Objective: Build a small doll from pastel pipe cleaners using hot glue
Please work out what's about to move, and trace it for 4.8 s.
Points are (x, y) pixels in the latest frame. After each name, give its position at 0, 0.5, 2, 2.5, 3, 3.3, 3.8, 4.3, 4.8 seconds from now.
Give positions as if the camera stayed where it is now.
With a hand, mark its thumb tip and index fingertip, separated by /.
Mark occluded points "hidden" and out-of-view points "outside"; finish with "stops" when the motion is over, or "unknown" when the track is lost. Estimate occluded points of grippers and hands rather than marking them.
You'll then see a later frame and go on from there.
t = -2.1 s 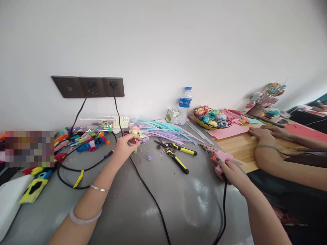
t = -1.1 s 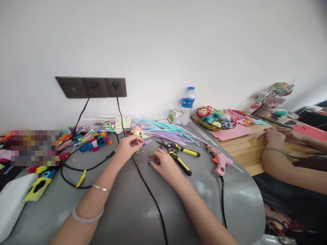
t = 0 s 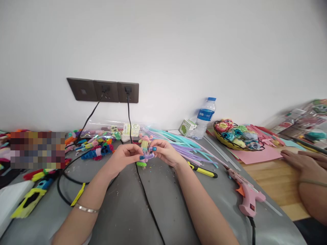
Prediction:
purple pipe cleaner disc: (148, 157) (152, 160) (154, 164) (155, 170) (155, 170) (154, 170) (149, 149) stops
small purple pipe cleaner coil: (151, 150) (153, 156) (153, 161) (154, 167) (154, 167) (154, 167) hidden hidden hidden
left hand: (146, 157)/(142, 156) (149, 160)/(146, 161) (150, 163)/(149, 164) (151, 168)/(148, 169) (151, 167)/(149, 168) (151, 167)/(149, 168) (145, 153)/(143, 151) (144, 149)/(142, 148) (144, 149)/(143, 149)
right hand: (153, 148)/(151, 147) (153, 154)/(152, 155) (156, 152)/(153, 156) (155, 166)/(153, 165) (154, 165)/(153, 166) (154, 166)/(153, 166) (158, 138)/(156, 143) (152, 144)/(152, 144) (152, 144)/(152, 146)

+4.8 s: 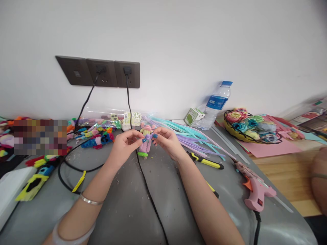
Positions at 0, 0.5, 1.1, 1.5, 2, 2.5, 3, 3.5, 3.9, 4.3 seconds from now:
purple pipe cleaner disc: (149, 137) (150, 142) (150, 151) (150, 151) (151, 151) (151, 148) (149, 147) (151, 137) stops
left hand: (144, 139)/(144, 139) (142, 140)/(143, 140) (146, 149)/(147, 151) (144, 151)/(147, 152) (145, 149)/(146, 151) (146, 147)/(147, 149) (146, 145)/(146, 146) (142, 140)/(146, 138) stops
right hand: (153, 134)/(153, 136) (153, 138)/(154, 139) (151, 147)/(151, 147) (151, 147)/(151, 147) (152, 146)/(151, 145) (152, 143)/(152, 143) (151, 142)/(151, 143) (154, 133)/(155, 135) (152, 133)/(154, 135) (151, 134)/(153, 137)

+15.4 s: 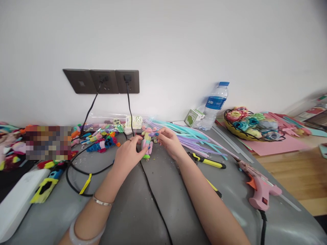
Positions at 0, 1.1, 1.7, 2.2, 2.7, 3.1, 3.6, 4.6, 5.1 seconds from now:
pastel pipe cleaner doll: (147, 143) (142, 129) (140, 125) (146, 130) (148, 132) (148, 133) (145, 132) (149, 133) (159, 165)
purple pipe cleaner disc: (156, 135) (148, 150) stops
left hand: (145, 145)/(143, 141) (141, 139)/(135, 133) (140, 136)/(134, 130) (144, 141)/(142, 134) (146, 143)/(145, 136) (146, 144)/(147, 138) (145, 142)/(143, 135) (149, 144)/(148, 138) (152, 173)/(155, 169)
right hand: (156, 134)/(158, 136) (158, 137)/(159, 137) (158, 143)/(157, 143) (154, 136)/(155, 138) (152, 139)/(152, 141) (153, 139)/(153, 141) (154, 136)/(154, 139) (165, 128)/(167, 137) (166, 131)/(160, 130)

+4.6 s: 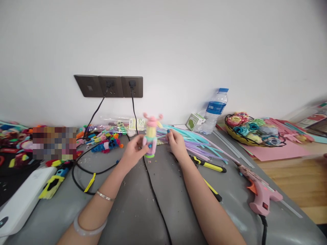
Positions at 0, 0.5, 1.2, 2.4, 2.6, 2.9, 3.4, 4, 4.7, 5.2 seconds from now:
pastel pipe cleaner doll: (152, 135) (160, 166) (161, 173) stops
light blue pipe cleaner: (166, 135) (163, 137) (160, 139) (158, 143) (158, 143) (159, 137) (158, 138) (156, 136) stops
clear plastic bag with label: (119, 125) (119, 125) (119, 125) (119, 125) (119, 125) (119, 125) (119, 140) (117, 140) (114, 137) (114, 137)
left hand: (151, 145)/(150, 140) (153, 174)/(157, 170) (149, 174)/(152, 165) (148, 148)/(149, 148) (147, 148)/(149, 148) (140, 141)/(142, 144) (142, 143)/(144, 144) (140, 143)/(142, 134) (139, 143)/(141, 135) (142, 143)/(143, 139)
right hand: (167, 130)/(168, 139) (167, 133)/(162, 133) (162, 143)/(153, 146) (158, 142)/(152, 144) (158, 143)/(152, 143) (168, 139)/(161, 133) (169, 137)/(164, 133) (168, 136)/(163, 133) (165, 140)/(157, 138) (164, 141)/(156, 141)

